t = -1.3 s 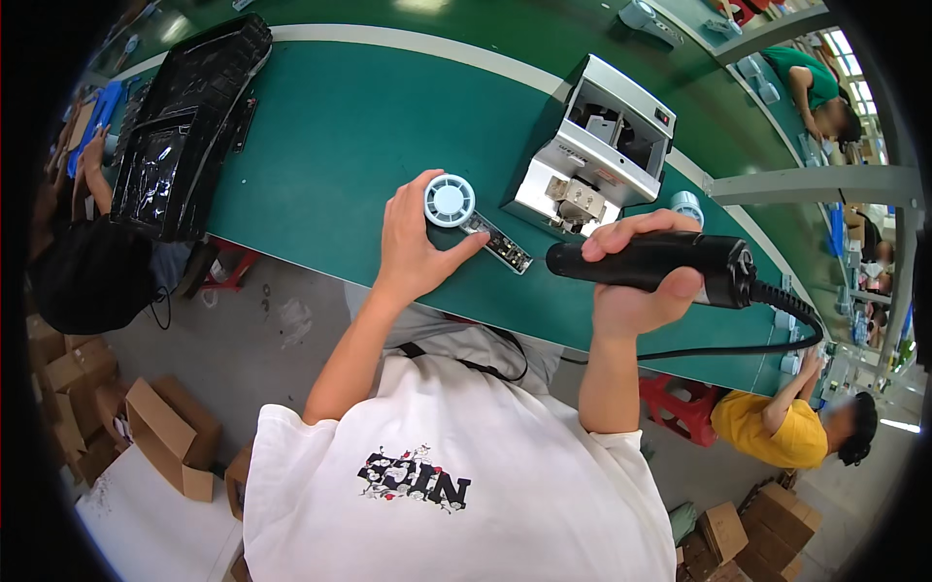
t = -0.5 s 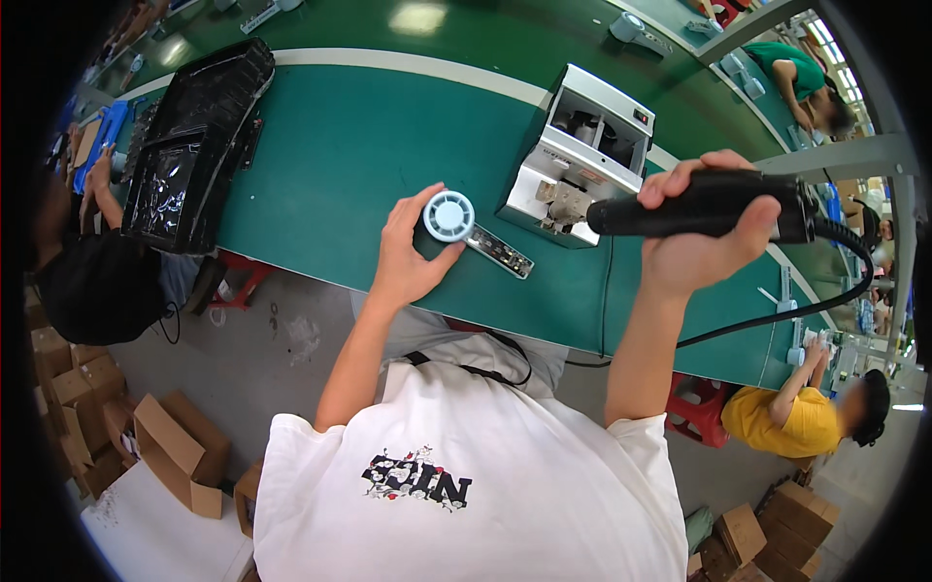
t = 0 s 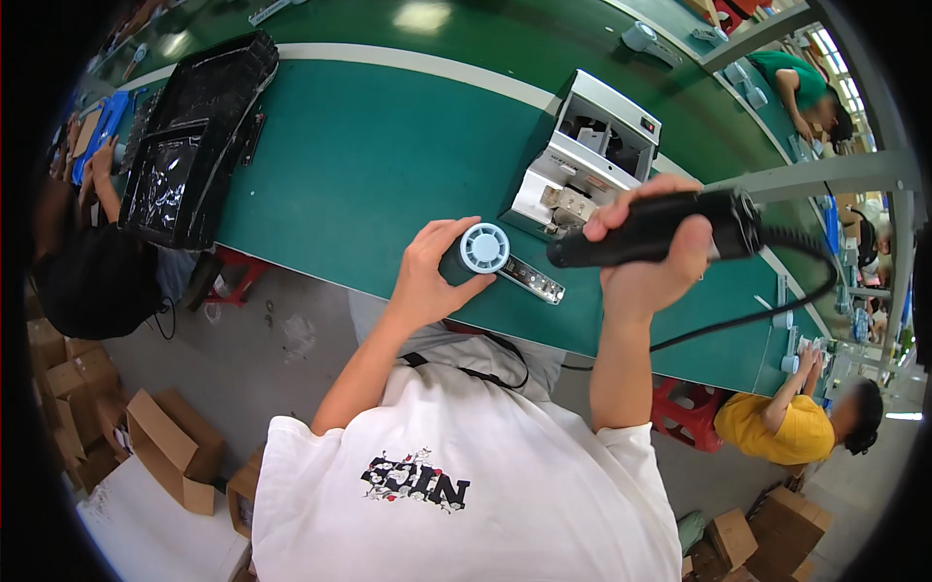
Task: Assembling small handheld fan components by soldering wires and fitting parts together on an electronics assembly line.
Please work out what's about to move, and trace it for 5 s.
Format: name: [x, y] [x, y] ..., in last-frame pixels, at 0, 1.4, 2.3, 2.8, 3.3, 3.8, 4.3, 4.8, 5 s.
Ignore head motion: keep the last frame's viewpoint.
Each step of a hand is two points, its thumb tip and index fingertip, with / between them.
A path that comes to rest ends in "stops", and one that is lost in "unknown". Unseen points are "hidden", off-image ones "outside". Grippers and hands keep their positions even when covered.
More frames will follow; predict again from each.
black corded electric screwdriver: [655, 233] [673, 324] [627, 360] [635, 357] [634, 353] [635, 350] [696, 289] [685, 180] [675, 194]
light blue handheld fan with open handle: [501, 260] [499, 259] outside [565, 4] stops
light blue handheld fan with open handle: [280, 4] [280, 4] [280, 4] outside [379, 9] [455, 245] [467, 247] [475, 251] [477, 251]
left hand: [487, 271]/[477, 221] [479, 269]/[472, 221] [524, 11]/outside [297, 12]/[296, 3] [363, 61]/[344, 66] [478, 279]/[447, 261] [468, 275]/[454, 252] [478, 281]/[460, 256] [482, 282]/[463, 256]
right hand: [707, 221]/[649, 185] [733, 369]/[679, 278] [651, 328]/[633, 334] [658, 319]/[640, 330] [657, 315]/[638, 327] [655, 312]/[633, 324] [760, 293]/[701, 246] [735, 156]/[670, 137] [730, 176]/[664, 152]

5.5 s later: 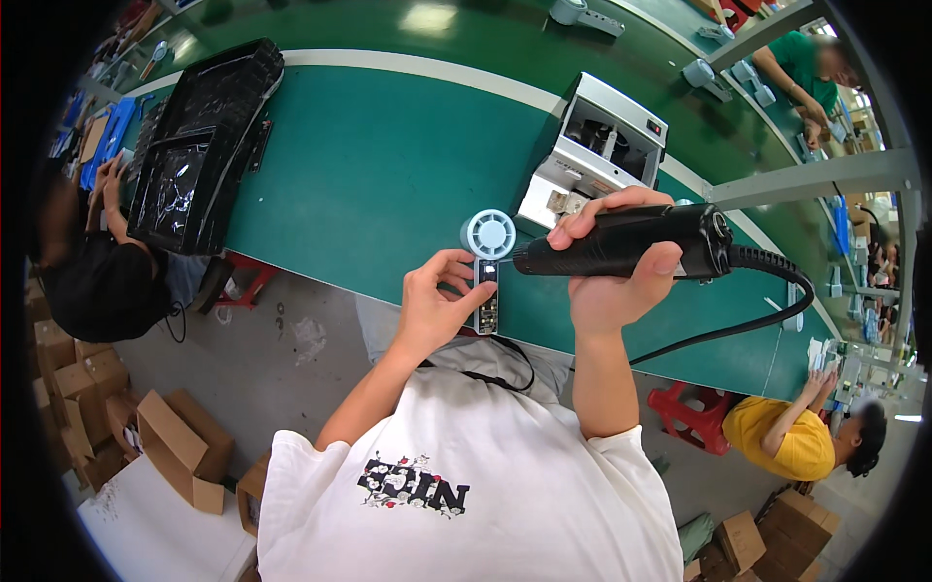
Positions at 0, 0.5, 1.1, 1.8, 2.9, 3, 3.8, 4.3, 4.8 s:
black corded electric screwdriver: [626, 246] [617, 250] [601, 270] [682, 201] [611, 358] [611, 358] [588, 357] [681, 203] [660, 308]
left hand: [490, 287]/[473, 262] [490, 287]/[473, 262] [489, 285]/[471, 263] [500, 277]/[448, 212] [510, 267]/[457, 215] [510, 266]/[456, 215] [514, 268]/[459, 216] [510, 270]/[452, 215] [511, 270]/[451, 212]
right hand: [677, 254]/[612, 197] [647, 264]/[601, 203] [561, 311]/[554, 218] [722, 169]/[670, 158] [598, 421]/[605, 314] [599, 422]/[604, 313] [626, 438]/[597, 317] [752, 181]/[687, 158] [734, 327]/[674, 261]

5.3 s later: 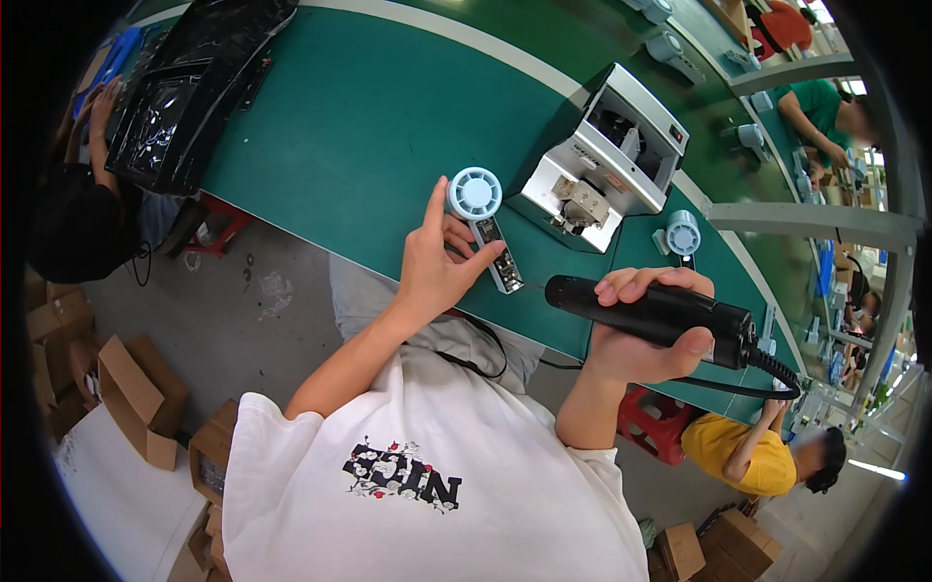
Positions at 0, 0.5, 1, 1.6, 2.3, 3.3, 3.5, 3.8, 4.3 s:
black corded electric screwdriver: [652, 313] [645, 313] [724, 244] [636, 229] [605, 212] [679, 314] [647, 339] [618, 363] [615, 358]
right hand: [709, 344]/[668, 270] [685, 337]/[650, 276] [806, 269]/[747, 187] [710, 236]/[639, 167] [648, 204]/[605, 155] [752, 337]/[690, 263] [672, 319]/[639, 305] [635, 328]/[613, 331] [627, 323]/[607, 327]

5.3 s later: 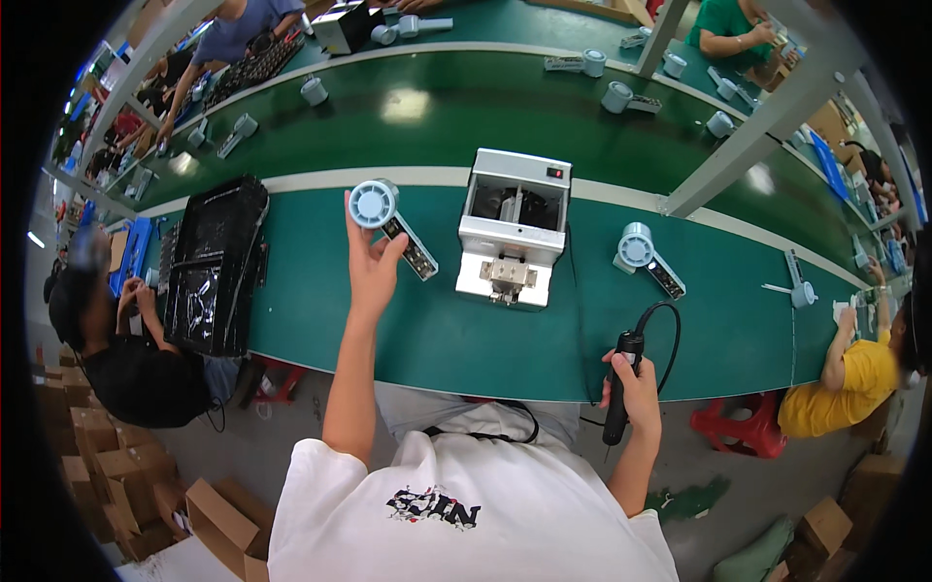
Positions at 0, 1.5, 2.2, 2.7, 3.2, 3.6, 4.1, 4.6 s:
black corded electric screwdriver: [622, 387] [624, 387] [634, 347] [578, 334] stops
light blue handheld fan with open handle: [387, 221] [436, 184] stops
left hand: [403, 239]/[356, 196] [436, 204]/[427, 178] stops
right hand: [616, 354]/[608, 361] [623, 353]/[611, 358] [691, 325]/[657, 321] [614, 325]/[595, 320] [590, 342]/[580, 366] [572, 342]/[573, 353] [590, 299]/[614, 287] [601, 284]/[642, 268]

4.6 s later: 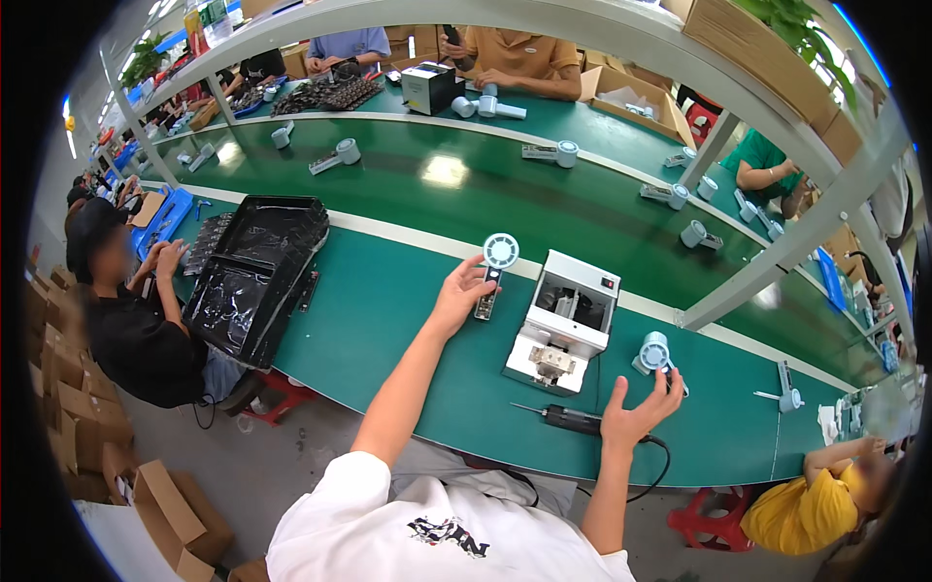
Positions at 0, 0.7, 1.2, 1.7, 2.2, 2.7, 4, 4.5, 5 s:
right hand: [624, 380]/[661, 370] [617, 383]/[651, 371] [618, 383]/[650, 371] [612, 382]/[655, 366] [610, 380]/[655, 360] [631, 356]/[668, 342] [638, 359]/[646, 373] [627, 356]/[657, 341] [630, 355]/[657, 342]

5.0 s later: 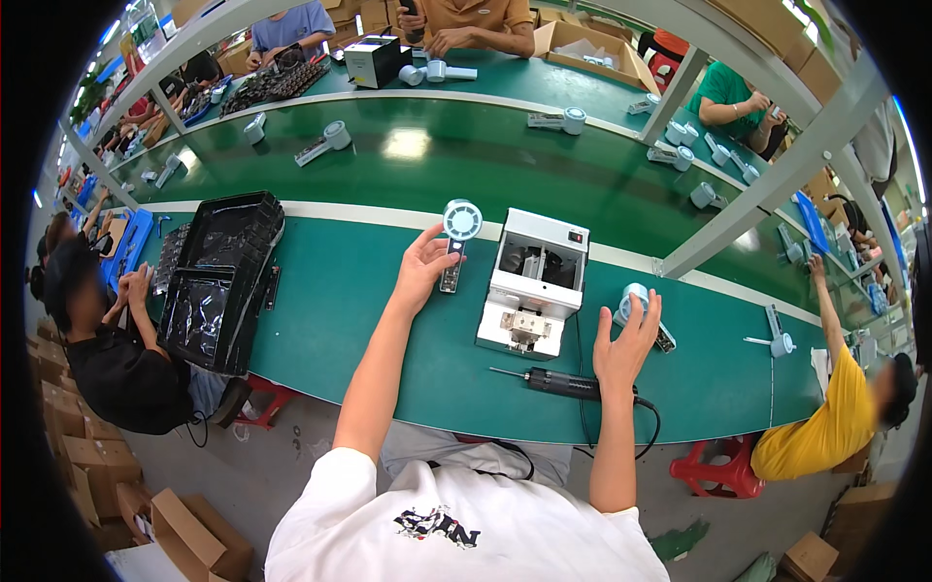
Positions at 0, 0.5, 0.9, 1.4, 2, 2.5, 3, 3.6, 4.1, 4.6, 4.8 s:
light blue handheld fan with open handle: [641, 311] [641, 311] [641, 311] [641, 311] [641, 311] [641, 311] [641, 311] [641, 311] [641, 311] [645, 312] [646, 282]
right hand: [609, 311]/[636, 295] [609, 311]/[635, 296] [609, 310]/[634, 297] [612, 312]/[623, 319] [612, 312]/[619, 338] [613, 314]/[616, 342] [611, 313]/[617, 341] [606, 314]/[613, 339] [624, 312]/[627, 332] [638, 313]/[657, 294] [646, 280]/[649, 272]

